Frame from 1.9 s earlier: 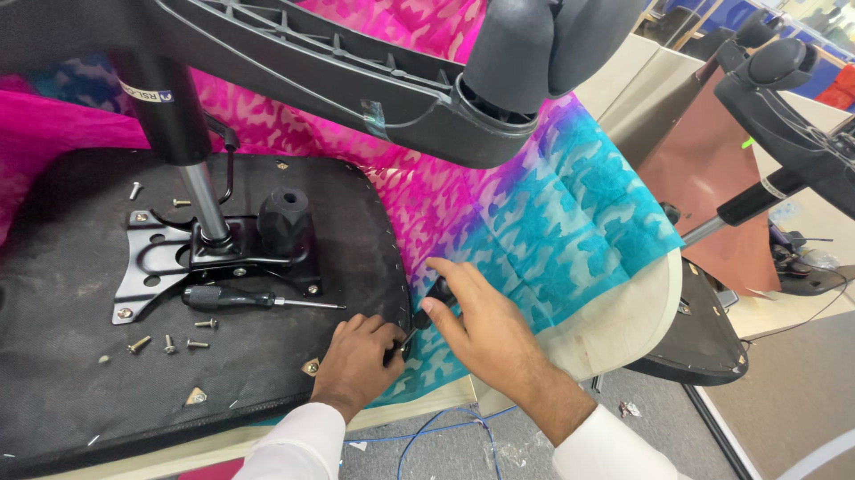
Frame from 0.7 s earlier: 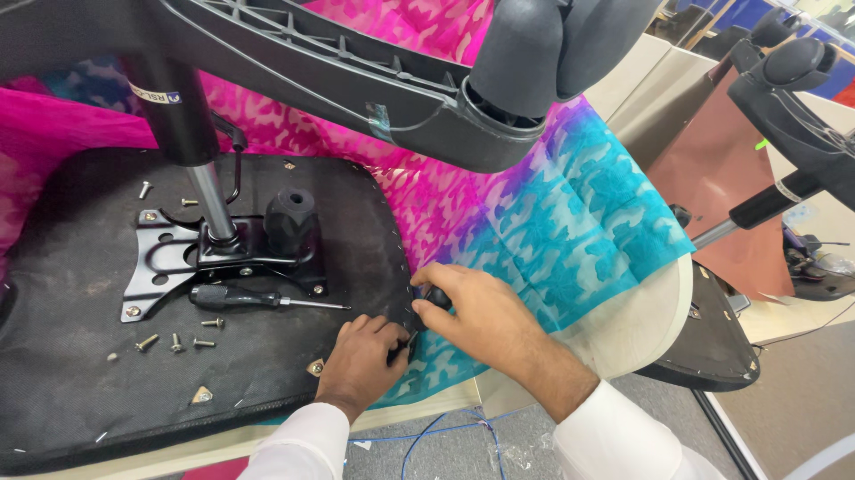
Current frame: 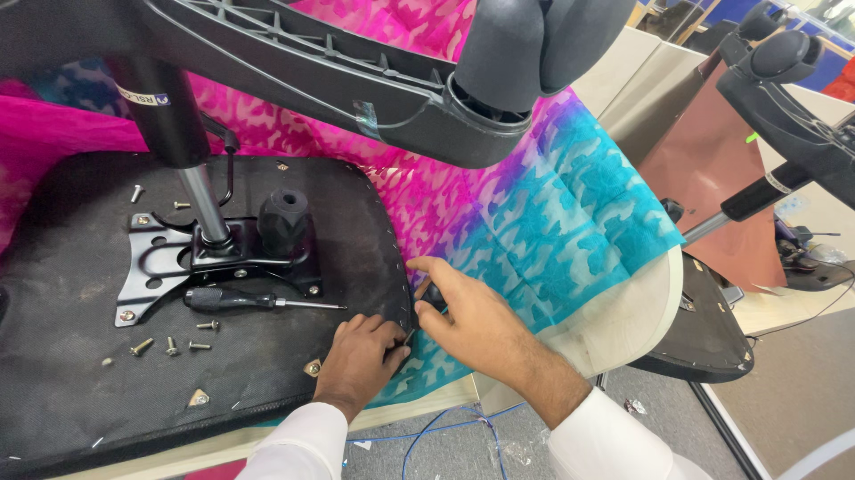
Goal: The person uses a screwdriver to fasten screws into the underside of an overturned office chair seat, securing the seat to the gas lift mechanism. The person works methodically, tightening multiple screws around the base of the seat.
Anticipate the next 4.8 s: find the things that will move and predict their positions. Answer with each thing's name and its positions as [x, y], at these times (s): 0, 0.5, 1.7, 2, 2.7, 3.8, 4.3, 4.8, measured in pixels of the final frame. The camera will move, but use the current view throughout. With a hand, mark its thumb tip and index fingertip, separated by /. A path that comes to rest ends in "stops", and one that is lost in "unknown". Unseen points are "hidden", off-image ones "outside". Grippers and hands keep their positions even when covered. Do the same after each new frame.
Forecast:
right hand: [419, 308]/[413, 263] [420, 306]/[418, 268] [416, 312]/[405, 261] [414, 312]/[417, 280] [417, 313]/[399, 277] [436, 302]/[418, 280] [441, 302]/[433, 258] [429, 303]/[420, 260]

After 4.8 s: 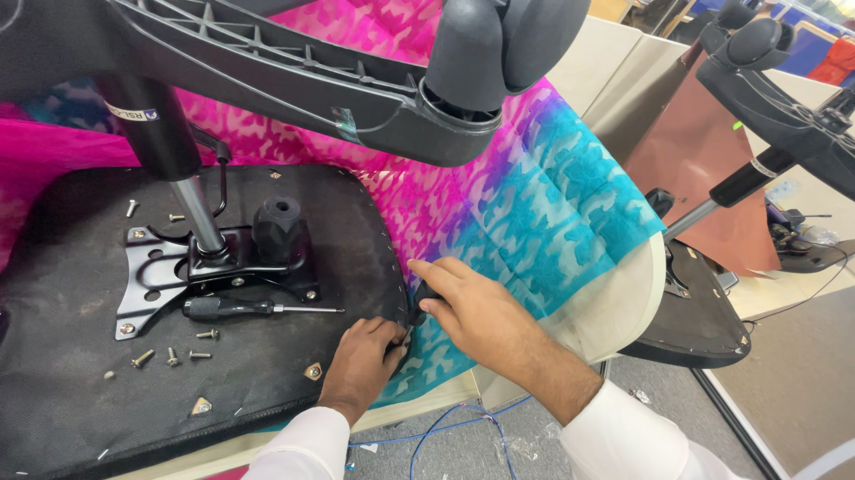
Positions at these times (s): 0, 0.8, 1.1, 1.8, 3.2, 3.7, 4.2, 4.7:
right hand: [423, 304]/[413, 262] [418, 308]/[414, 276] [427, 307]/[405, 276] [432, 296]/[422, 278] [422, 319]/[413, 296] [418, 305]/[441, 284] [433, 329]/[423, 298] [421, 323]/[432, 293]

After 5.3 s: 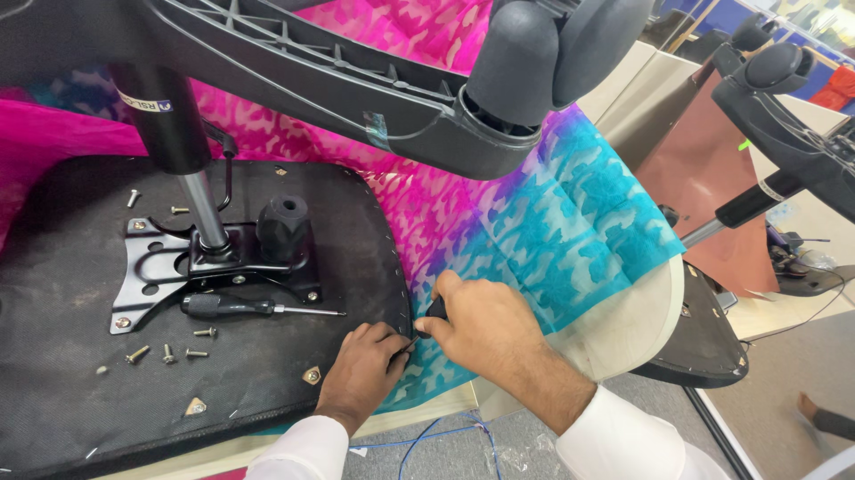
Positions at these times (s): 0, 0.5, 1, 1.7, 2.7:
right hand: [420, 326]/[446, 300] [449, 353]/[429, 325] [446, 342]/[448, 323] [438, 339]/[452, 318] [449, 341]/[454, 321]

